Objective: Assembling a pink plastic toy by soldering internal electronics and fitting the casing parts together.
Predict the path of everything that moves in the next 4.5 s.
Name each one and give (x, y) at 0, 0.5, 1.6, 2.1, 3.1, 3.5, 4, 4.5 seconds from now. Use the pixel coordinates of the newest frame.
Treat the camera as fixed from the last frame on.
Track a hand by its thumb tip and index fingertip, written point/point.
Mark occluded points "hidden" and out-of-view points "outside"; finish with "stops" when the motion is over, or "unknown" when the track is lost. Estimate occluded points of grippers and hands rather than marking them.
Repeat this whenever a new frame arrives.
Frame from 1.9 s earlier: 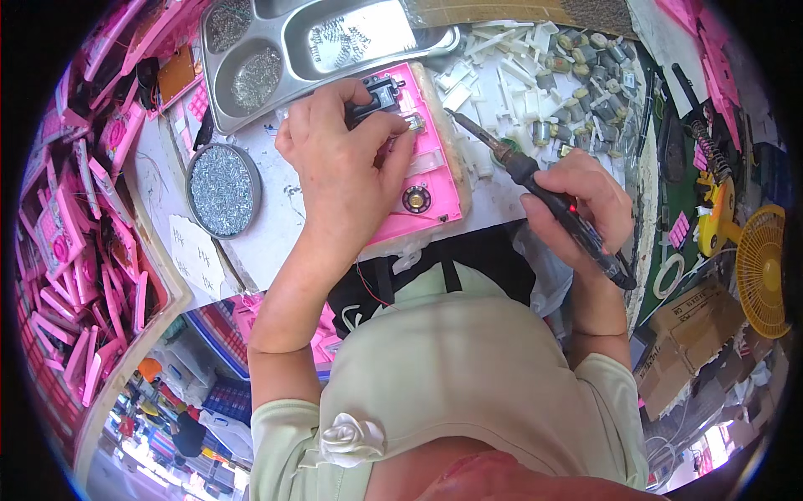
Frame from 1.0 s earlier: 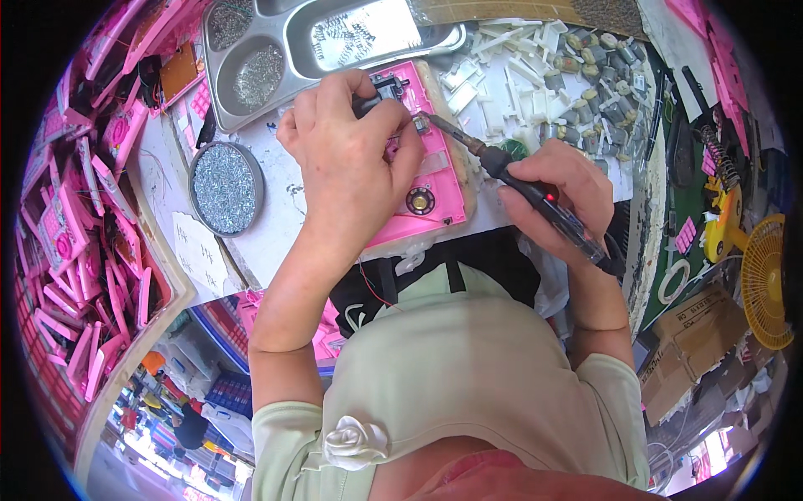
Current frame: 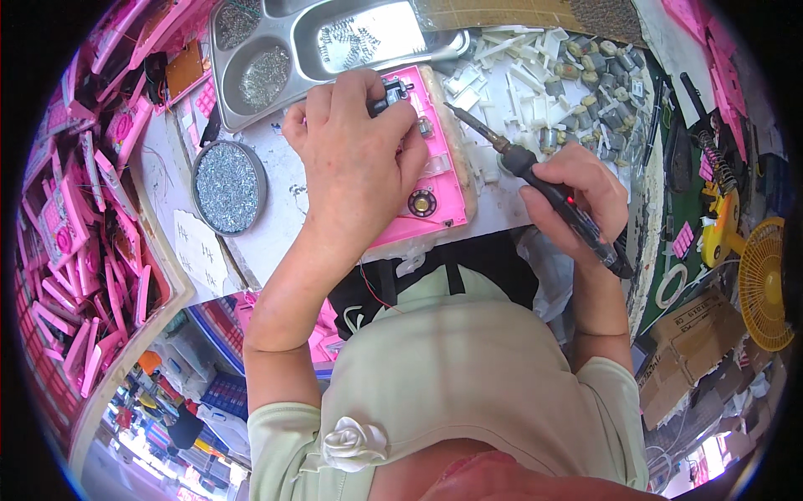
black soldering iron: (545, 185) (551, 187) (427, 90) (405, 93) (499, 183) (484, 180) stops
left hand: (411, 134)/(405, 128) (413, 135)/(405, 125) (371, 130)/(369, 124) (359, 140)/(360, 133) (366, 140)/(354, 138) stops
right hand: (520, 187)/(539, 165) (527, 188)/(548, 166) (395, 124)/(379, 57) (377, 126)/(356, 66) (470, 184)/(476, 151) (459, 179)/(458, 149) (455, 178)/(449, 158) (459, 171)/(448, 151)

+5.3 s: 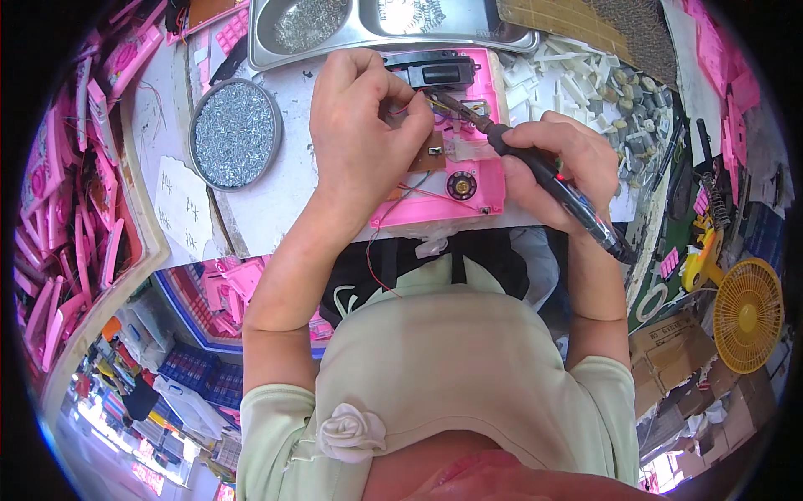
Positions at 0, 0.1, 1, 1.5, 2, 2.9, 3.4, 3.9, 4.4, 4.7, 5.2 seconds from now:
black soldering iron: (532, 164) (535, 167) (606, 186) (609, 191) (588, 217) (586, 209) (595, 213) (586, 215) (585, 213) (612, 221) (709, 292)
short red wire: (422, 90) (423, 90) (399, 98) stops
left hand: (411, 100)/(401, 98) (415, 105)/(403, 102) (421, 124)/(408, 105) (454, 147)/(455, 138) (448, 168)/(450, 158) (449, 167)/(449, 160) (446, 176)/(450, 167) (441, 176)/(446, 166) (442, 180)/(446, 167) (440, 178)/(444, 166) (432, 174)/(441, 166)
right hand: (508, 155)/(512, 133) (511, 160)/(516, 135) (580, 177)/(596, 149) (578, 180)/(597, 157) (560, 209)/(562, 190) (551, 193)/(552, 180) (570, 202)/(571, 185) (546, 203)/(550, 188) (539, 199)/(543, 184) (589, 210)/(592, 187) (716, 292)/(719, 286)

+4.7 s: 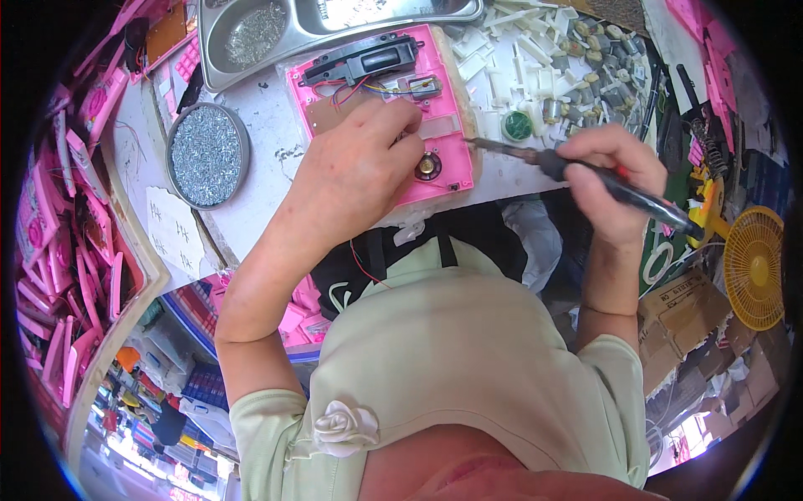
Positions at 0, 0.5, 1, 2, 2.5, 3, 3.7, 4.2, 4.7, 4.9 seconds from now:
black soldering iron: (585, 175) (722, 249) (730, 208) (712, 157) stops
left hand: (405, 162)/(407, 148) (397, 159)/(403, 149) (397, 159)/(407, 143) (384, 175)/(402, 143) (392, 163)/(408, 134) (409, 122)/(414, 88) (415, 117)/(424, 84) (415, 120)/(421, 86) unknown
right hand: (565, 171)/(565, 144) (723, 247)/(726, 240) (726, 191)/(728, 188) (436, 85)/(449, 71) (428, 83)/(457, 77) (450, 75)/(458, 74) (452, 72)/(463, 73) (449, 79)/(462, 77) (450, 80)/(464, 81) (439, 84)/(463, 80)

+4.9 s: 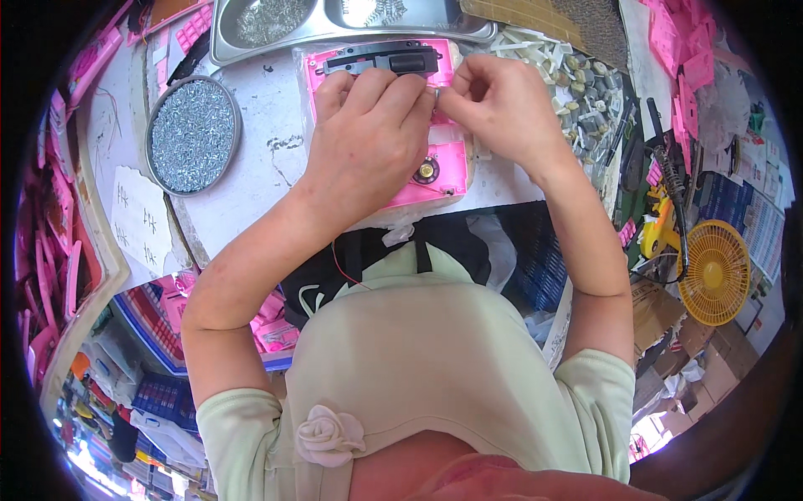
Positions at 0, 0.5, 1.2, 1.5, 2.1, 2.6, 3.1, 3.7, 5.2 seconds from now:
pink plastic back cover: hidden hidden (704, 56) (675, 36) (661, 69) (610, 99) (566, 103) (420, 120) (390, 123)
left hand: (415, 128)/(429, 96) (412, 114)/(422, 90) (398, 103)/(412, 86) (405, 106)/(423, 88) (404, 104)/(422, 86) (432, 81)/(447, 72) (426, 88)/(432, 55) (368, 157)/(331, 80) (345, 198)/(336, 138)
right hand: (443, 97)/(462, 96) (460, 97)/(462, 96) (516, 42)/(524, 41) (659, 35)/(667, 39) (717, 126)/(720, 106) (671, 158)/(678, 122) (657, 81)/(631, 30) (461, 175)/(474, 117) (457, 168)/(437, 113)

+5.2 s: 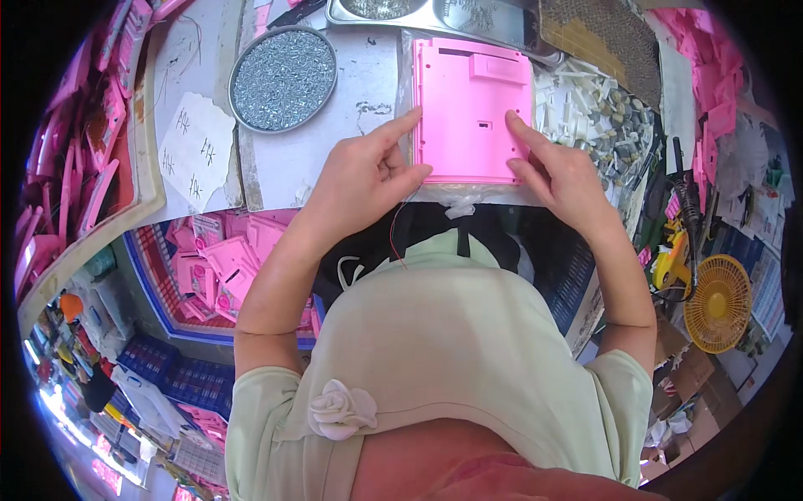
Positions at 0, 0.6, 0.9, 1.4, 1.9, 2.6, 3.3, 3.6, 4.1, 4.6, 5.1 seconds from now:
pink plastic back cover: (474, 113) (474, 139) (474, 139) (473, 105) (474, 101) (474, 114) stops
left hand: (419, 170)/(421, 116) (286, 100)/(281, 94) (309, 109)/(298, 94) (419, 189)/(406, 171) (414, 191)/(408, 170) (281, 86)/(271, 88) (257, 80)/(249, 83) (342, 80)/(340, 84) (420, 64)/(396, 63) (419, 68)/(398, 64) (431, 74)/(426, 69)
right hand: (515, 166)/(507, 116) (307, 65)/(315, 59) (327, 40)/(332, 32) (443, 180)/(416, 145) (441, 179)/(418, 148) (288, 85)/(291, 79) (305, 34)/(312, 29) (550, 70)/(550, 70) (522, 55)/(523, 53) (521, 40)/(524, 31) (309, 50)/(305, 44)

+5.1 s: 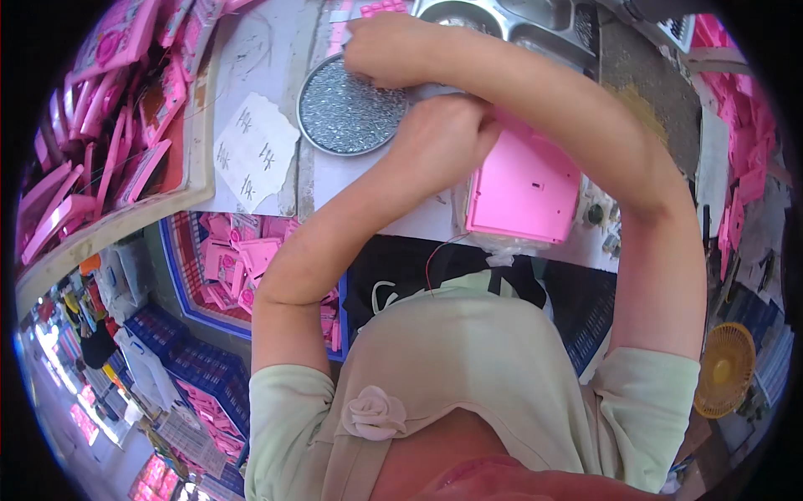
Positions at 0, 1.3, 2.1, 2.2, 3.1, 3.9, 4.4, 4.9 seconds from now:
grey electric screwdriver: hidden hidden hidden hidden hidden (720, 252) (713, 324) (680, 312)
left hand: (493, 125)/(489, 117) (482, 120)/(444, 116) (536, 208)/(550, 202) (536, 210)/(549, 204) (330, 98)/(322, 97) (517, 223)/(527, 207) (537, 253)/(545, 243) (516, 196)/(502, 199)
right hand: (377, 75)/(373, 68) (567, 176)/(566, 167) (602, 197)/(604, 181) (604, 199)/(606, 183) outside (697, 323)/(717, 254) (687, 357)/(696, 301) (627, 297)/(634, 264)

